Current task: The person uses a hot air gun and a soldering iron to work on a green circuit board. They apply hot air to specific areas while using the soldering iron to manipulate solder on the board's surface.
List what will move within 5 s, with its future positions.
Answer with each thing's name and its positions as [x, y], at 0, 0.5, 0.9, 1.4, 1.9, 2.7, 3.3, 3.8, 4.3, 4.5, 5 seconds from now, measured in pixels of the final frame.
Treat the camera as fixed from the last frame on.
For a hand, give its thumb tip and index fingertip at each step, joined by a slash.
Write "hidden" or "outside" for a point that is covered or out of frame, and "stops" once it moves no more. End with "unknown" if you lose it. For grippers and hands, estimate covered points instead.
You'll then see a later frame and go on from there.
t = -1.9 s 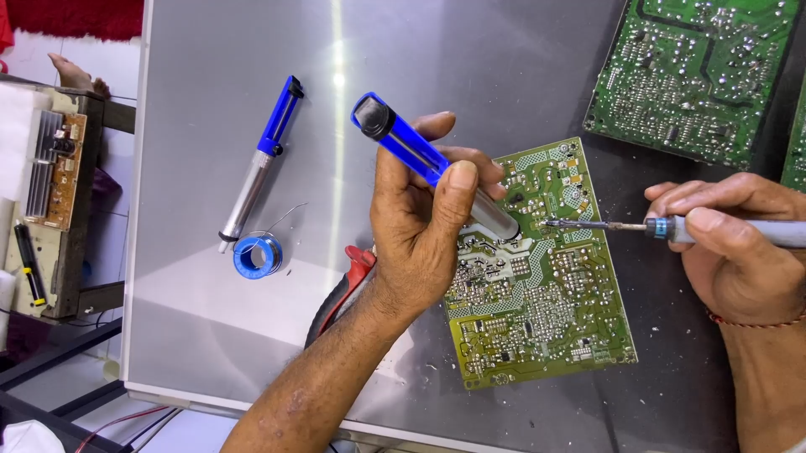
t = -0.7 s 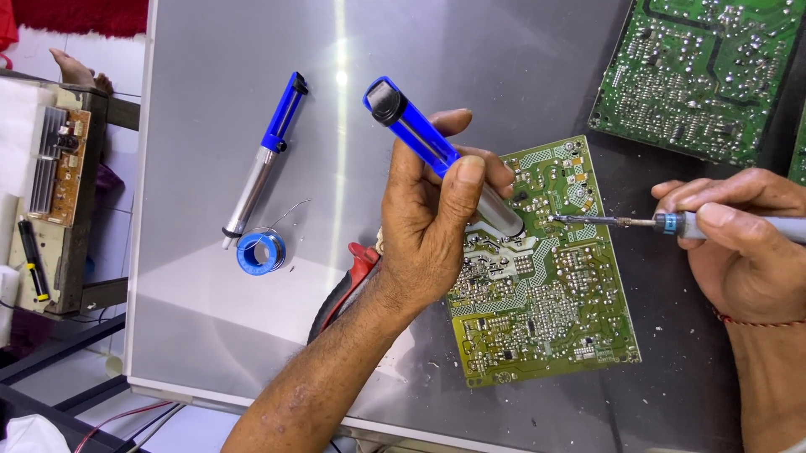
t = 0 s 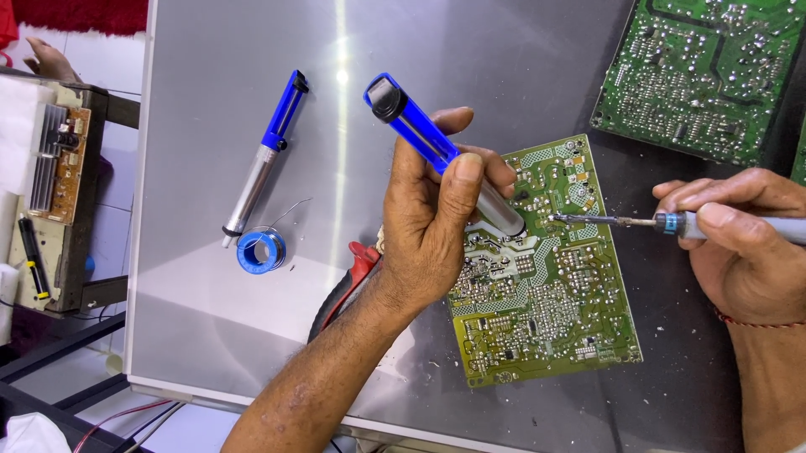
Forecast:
gray soldering iron: [686, 224] [686, 225] [680, 225] [679, 224] [685, 224] [713, 227] [723, 225] [716, 225] stops
right hand: [710, 218]/[695, 206] [704, 216]/[690, 203] [699, 217]/[676, 201] [697, 213]/[675, 200] [696, 215]/[677, 201] [692, 214]/[675, 201] [690, 212]/[672, 201] [692, 211]/[672, 201] [699, 213]/[679, 200] stops

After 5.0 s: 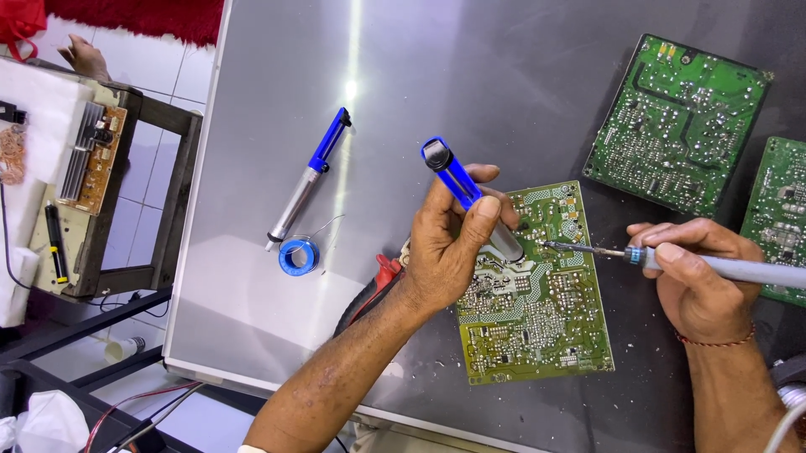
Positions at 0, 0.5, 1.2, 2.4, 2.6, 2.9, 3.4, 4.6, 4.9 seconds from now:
blue and silver desoldering pump: [474, 203] [469, 209] [547, 169] [524, 183] [494, 167] [515, 147] [511, 152] [514, 165] [517, 165]
left hand: [490, 203]/[495, 174] [487, 201]/[499, 184] [561, 199]/[590, 160] [513, 149]/[567, 123] [483, 128]/[534, 120] [506, 127]/[534, 113] [529, 140]/[524, 123] [548, 164]/[537, 135] [552, 166]/[541, 136]
right hand: [665, 253]/[652, 238] [663, 252]/[651, 238] [662, 251]/[650, 239] [661, 251]/[649, 239] [663, 250]/[649, 240] [662, 251]/[650, 239] [669, 252]/[658, 240] [675, 254]/[667, 248] [677, 253]/[669, 247]

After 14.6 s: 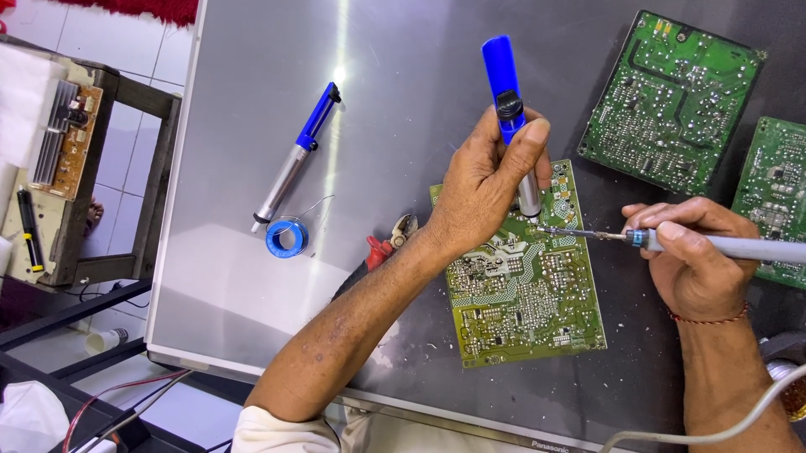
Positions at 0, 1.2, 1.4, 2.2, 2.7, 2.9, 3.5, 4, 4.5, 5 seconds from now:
blue and silver desoldering pump: [514, 131] [529, 132] [536, 120] [577, 100] [586, 121] [582, 131] [577, 131] [559, 115] [547, 100] [533, 85]
left hand: [537, 130]/[543, 129] [558, 146]/[564, 153] [572, 145]/[576, 79] [616, 106]/[626, 64] [619, 136]/[613, 122] [617, 144]/[591, 139] [612, 147]/[592, 139] [594, 117]/[596, 73] [587, 101]/[589, 66] [562, 69]/[584, 45]

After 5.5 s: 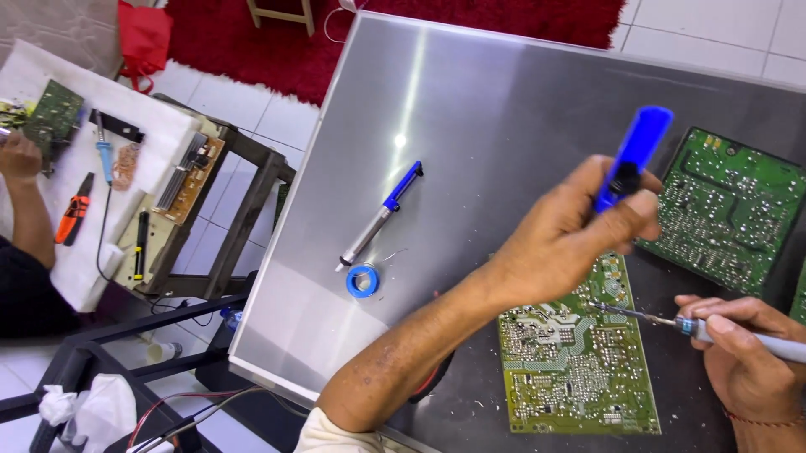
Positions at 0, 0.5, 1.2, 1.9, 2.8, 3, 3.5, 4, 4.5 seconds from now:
blue and silver desoldering pump: [613, 199] [626, 219] [626, 226] [628, 231] [625, 232] [622, 232] [604, 210] [554, 179] [504, 168]
left hand: [643, 209]/[651, 193] [659, 235]/[628, 228] [657, 241]/[621, 232] [657, 245]/[622, 238] [657, 244]/[620, 240] [652, 239]/[627, 240] [639, 216]/[623, 213] [546, 142]/[592, 183] [488, 125]/[547, 121]

